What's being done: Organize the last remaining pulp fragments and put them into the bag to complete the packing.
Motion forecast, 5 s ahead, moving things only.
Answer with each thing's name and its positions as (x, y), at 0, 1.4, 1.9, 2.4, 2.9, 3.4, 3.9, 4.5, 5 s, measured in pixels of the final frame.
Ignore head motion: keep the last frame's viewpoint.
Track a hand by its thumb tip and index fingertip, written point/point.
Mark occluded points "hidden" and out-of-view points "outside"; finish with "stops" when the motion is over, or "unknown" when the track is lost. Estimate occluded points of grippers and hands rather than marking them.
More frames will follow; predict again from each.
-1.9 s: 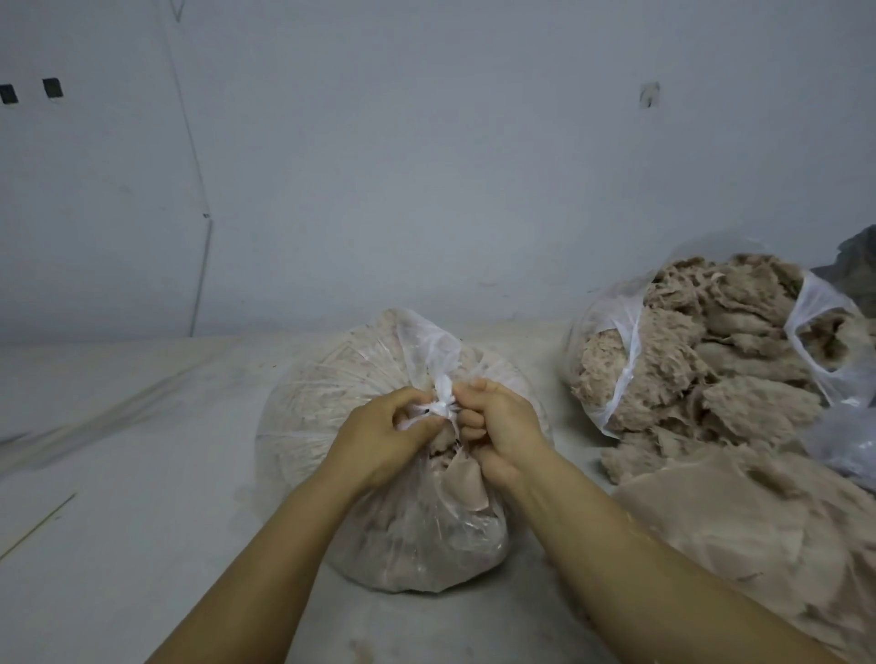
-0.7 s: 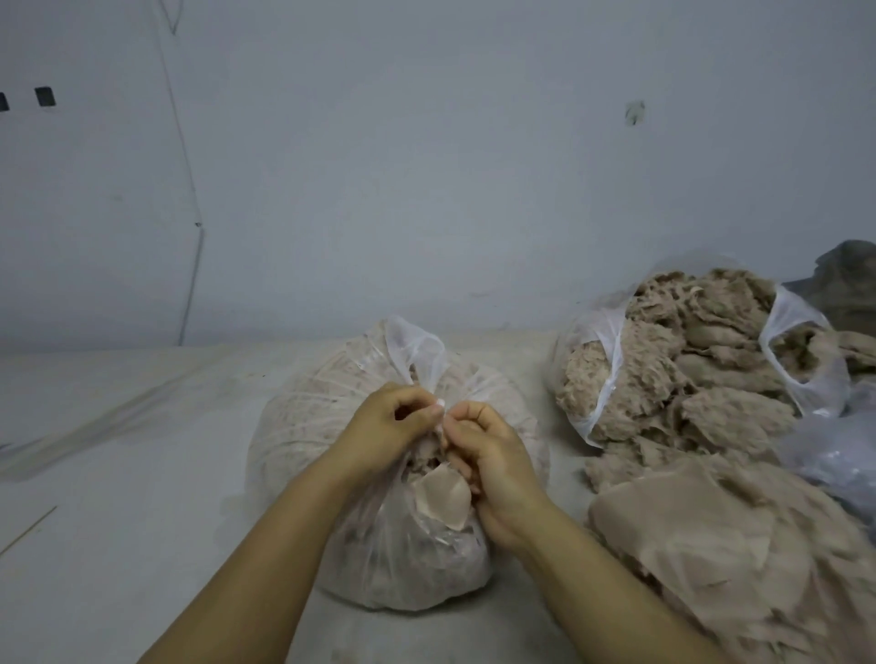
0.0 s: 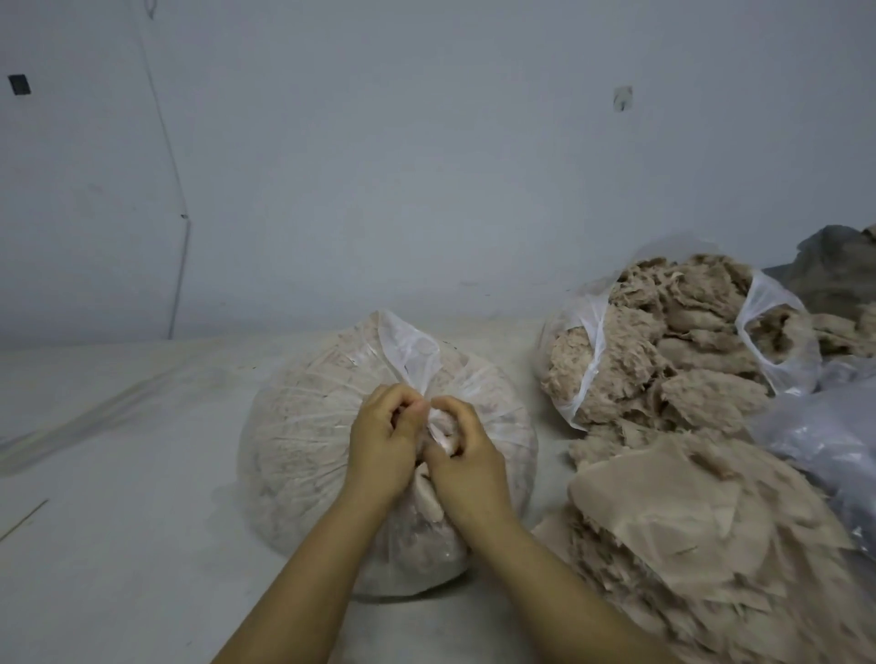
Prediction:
left hand: (415, 401)/(422, 418) (398, 472)/(418, 480) (422, 451)/(433, 457) (422, 450)/(415, 445) (384, 432)/(389, 399) (392, 441)/(411, 440) (369, 422)/(375, 424) (344, 439)/(347, 398) (365, 431)/(396, 423)
right hand: (426, 431)/(424, 407) (413, 446)/(398, 424) (431, 463)/(427, 450) (434, 444)/(421, 415) (424, 441)/(424, 424) (422, 433)/(429, 442) (403, 442)/(409, 407) (423, 423)/(419, 413) (439, 429)/(450, 445)

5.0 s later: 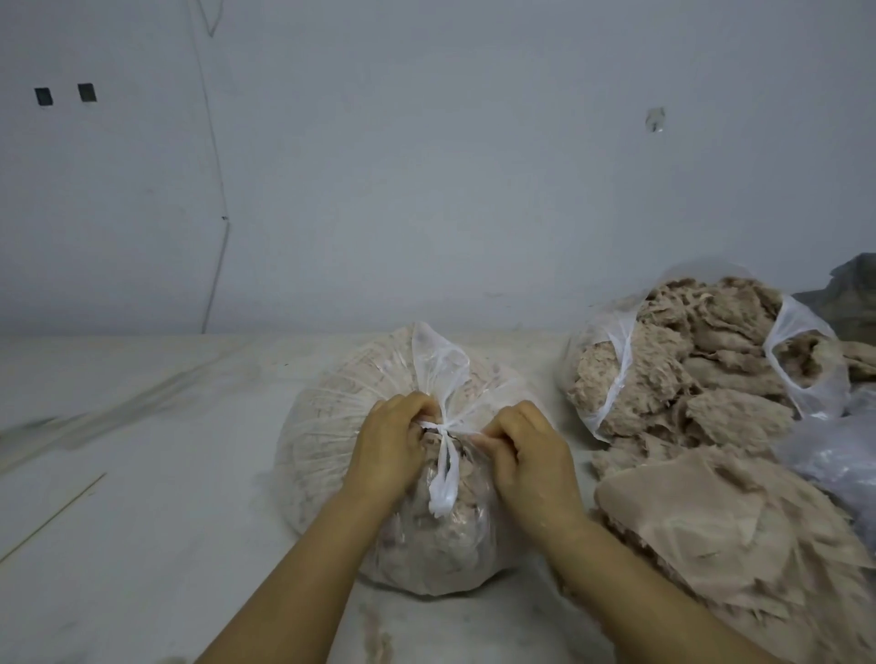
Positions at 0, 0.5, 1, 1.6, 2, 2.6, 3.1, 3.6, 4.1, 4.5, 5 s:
knotted clear plastic bag of pulp: (418, 463) (421, 456) (415, 429) (424, 413) stops
beige pulp fragment: hidden hidden hidden (463, 496) (461, 503) (438, 646) (415, 624) (409, 595) (399, 584) (412, 598) (437, 588)
beige pulp fragment: hidden hidden hidden hidden hidden hidden hidden (448, 603) (477, 585) (492, 620) (492, 620)
left hand: (407, 427)/(436, 421) (429, 439)/(438, 428) (400, 516)/(410, 444) (462, 476)/(447, 421) (441, 500)/(446, 511) outside (415, 577)/(424, 574) (400, 543)/(404, 558) (400, 533)/(392, 536) (429, 549)/(416, 544) (435, 536)/(453, 555)
right hand: (478, 428)/(488, 444) (431, 468)/(431, 422) (454, 430)/(451, 409) (473, 506)/(464, 510) (468, 549)/(460, 552) outside (433, 524)/(435, 569) (440, 550)/(450, 559) (486, 545)/(477, 545) (449, 534)/(450, 534) (439, 542)/(441, 553)

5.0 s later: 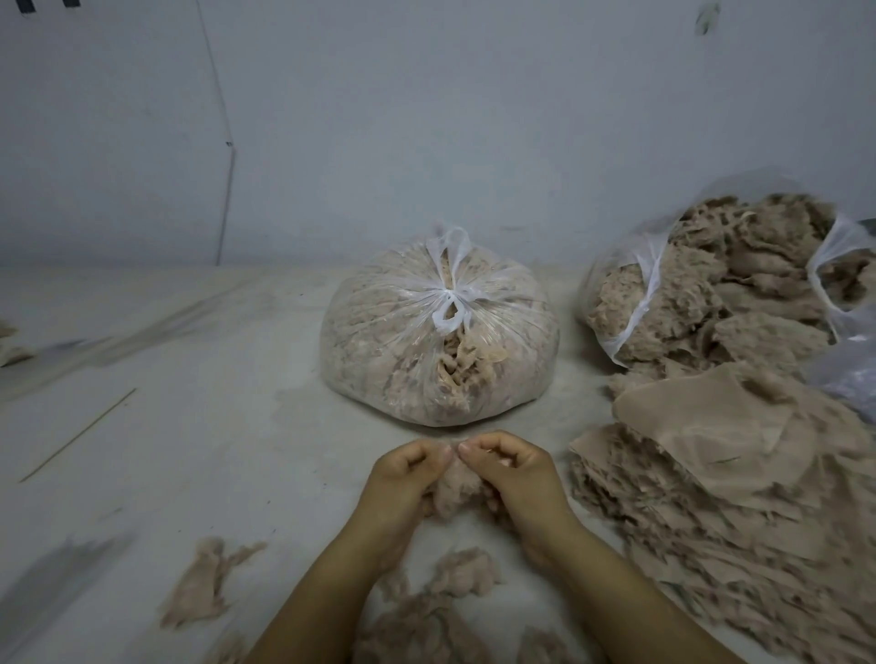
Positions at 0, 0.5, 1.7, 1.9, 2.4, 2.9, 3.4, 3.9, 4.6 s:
beige pulp fragment: (453, 486) (437, 482) (436, 459) (440, 475) (466, 476) (446, 492) (455, 493) (455, 476) (444, 485)
beige pulp fragment: (506, 513) (506, 513) (506, 513) (506, 513) (506, 513) (488, 500) (484, 484) (463, 462) (449, 475)
left hand: (452, 440)/(469, 458) (430, 429)/(441, 446) (414, 450)/(429, 444) (426, 454)/(432, 451) (429, 487)/(454, 477) (450, 468)/(443, 444) (464, 481)/(453, 455) (445, 449)/(452, 483) (440, 455)/(417, 492)
right hand: (455, 446)/(457, 455) (455, 449)/(459, 465) (516, 462)/(509, 476) (476, 442)/(489, 455) (475, 447)/(470, 455) (474, 466)/(492, 477) (465, 447)/(466, 465) (479, 437)/(477, 469) (457, 466)/(473, 492)

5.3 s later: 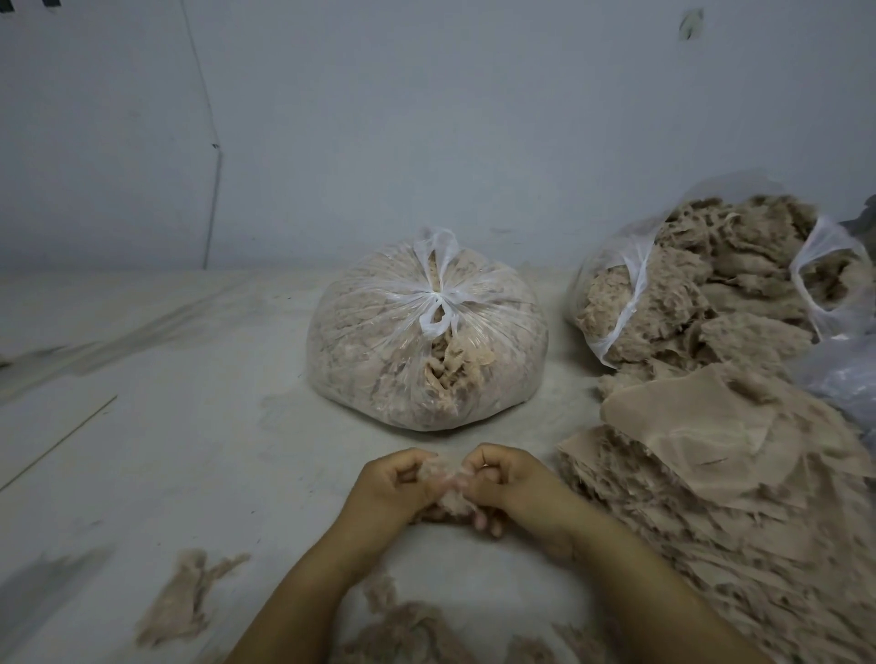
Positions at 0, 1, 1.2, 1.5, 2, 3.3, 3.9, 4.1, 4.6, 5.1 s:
beige pulp fragment: (441, 504) (434, 501) (430, 500) (427, 502) (430, 492) hidden (349, 495) stops
ragged beige pulp scrap: hidden hidden hidden hidden hidden (471, 504) (471, 514) (462, 509) (481, 488) (452, 480)
left hand: (451, 474)/(452, 467) (433, 445)/(442, 477) (419, 439)/(433, 478) (414, 446)/(398, 462) (429, 502)/(430, 457) (417, 469)/(408, 445) (463, 492)/(476, 483) (454, 468)/(467, 484) (413, 442)/(422, 473) (446, 481)/(448, 486)
right hand: (449, 482)/(462, 486) (436, 468)/(445, 470) (450, 473)/(441, 474) (461, 487)/(463, 472) (465, 488)/(434, 460) (482, 491)/(474, 498) (500, 473)/(497, 479) (472, 480)/(482, 467) (499, 464)/(508, 457) (493, 458)/(492, 443)

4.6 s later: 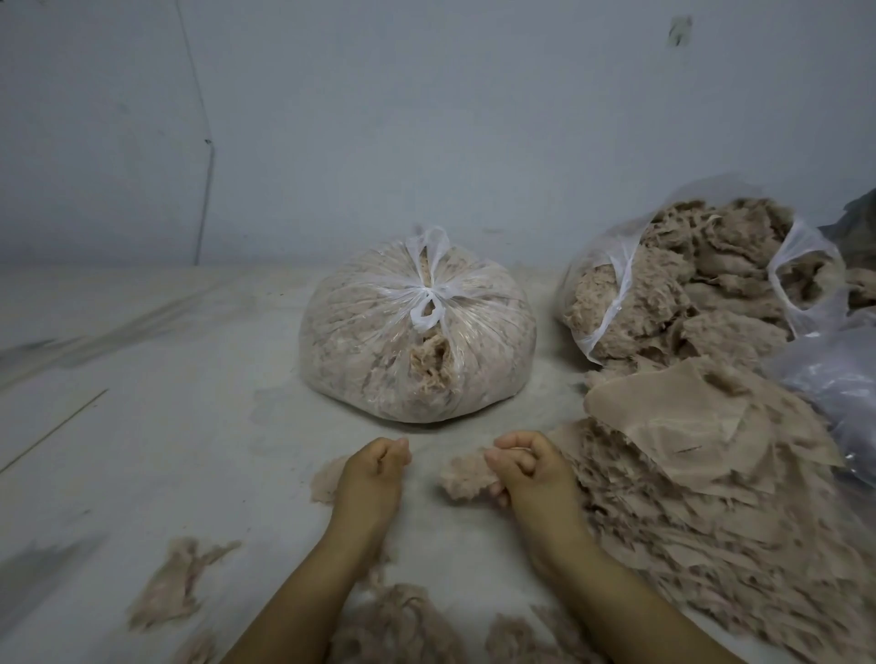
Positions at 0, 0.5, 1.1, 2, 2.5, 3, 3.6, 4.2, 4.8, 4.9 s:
ragged beige pulp scrap: (468, 476) (440, 469) (443, 474) (462, 481) (448, 475) (439, 485) (447, 461) (450, 480) (445, 479) (440, 486)
left hand: (403, 432)/(411, 463) (433, 470)/(435, 475) (408, 451)/(419, 486) (445, 457)/(453, 483) (426, 433)/(421, 474) (428, 454)/(425, 432) (434, 436)/(444, 448) (419, 469)/(446, 471) (445, 496)/(426, 431) (419, 466)/(405, 428)
right hand: (486, 454)/(495, 447) (480, 448)/(479, 433) (463, 463)/(476, 471) (476, 456)/(473, 471) (475, 454)/(474, 464) (430, 491)/(436, 476) (475, 481)/(461, 486) (481, 497)/(452, 502) (497, 473)/(471, 474) (501, 457)/(485, 449)

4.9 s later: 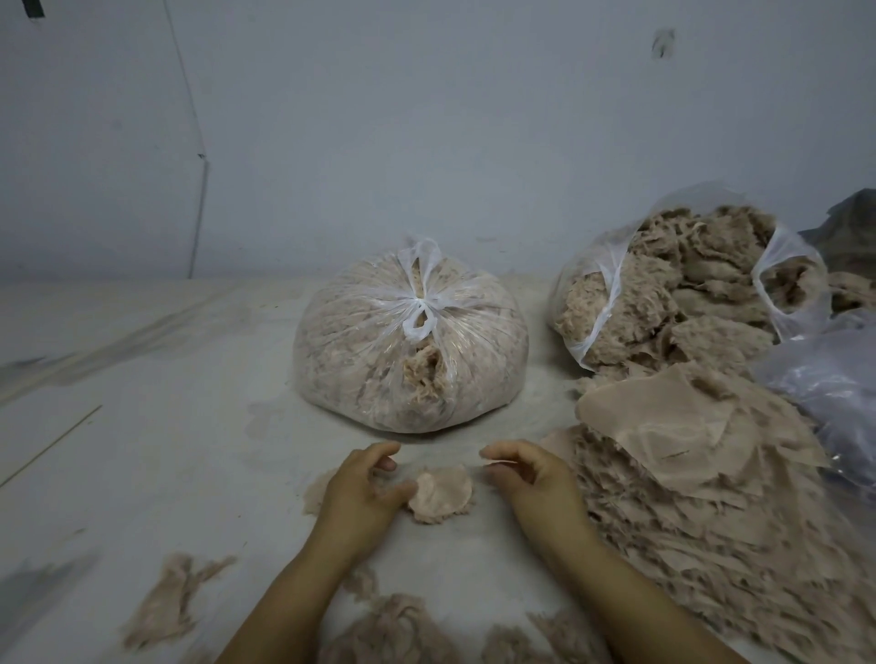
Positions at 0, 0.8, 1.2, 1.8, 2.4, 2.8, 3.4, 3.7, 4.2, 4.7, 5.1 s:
ragged beige pulp scrap: (441, 494) (441, 494) (441, 494) hidden hidden (432, 494) (428, 487) (407, 489) (410, 492) (434, 493) (435, 495)
flat beige pulp scrap: hidden (432, 482) (455, 470) (449, 483) (442, 483) (369, 483) hidden hidden hidden hidden hidden
left hand: (414, 476)/(400, 438) (414, 455)/(421, 478) (357, 432)/(373, 471) (417, 481)/(433, 480) (428, 524)/(429, 460) (373, 508)/(363, 465) (409, 472)/(416, 466) (393, 467)/(400, 461) (383, 470)/(390, 463) (421, 477)/(429, 490) (421, 468)/(423, 487)
right hand: (495, 465)/(479, 457) (437, 451)/(445, 469) (463, 441)/(468, 459) (464, 445)/(464, 465) (458, 443)/(458, 458) (434, 499)/(433, 482) (433, 495)/(441, 464) (455, 492)/(434, 486) (465, 510)/(431, 509) (435, 478)/(439, 494) (446, 466)/(447, 483)

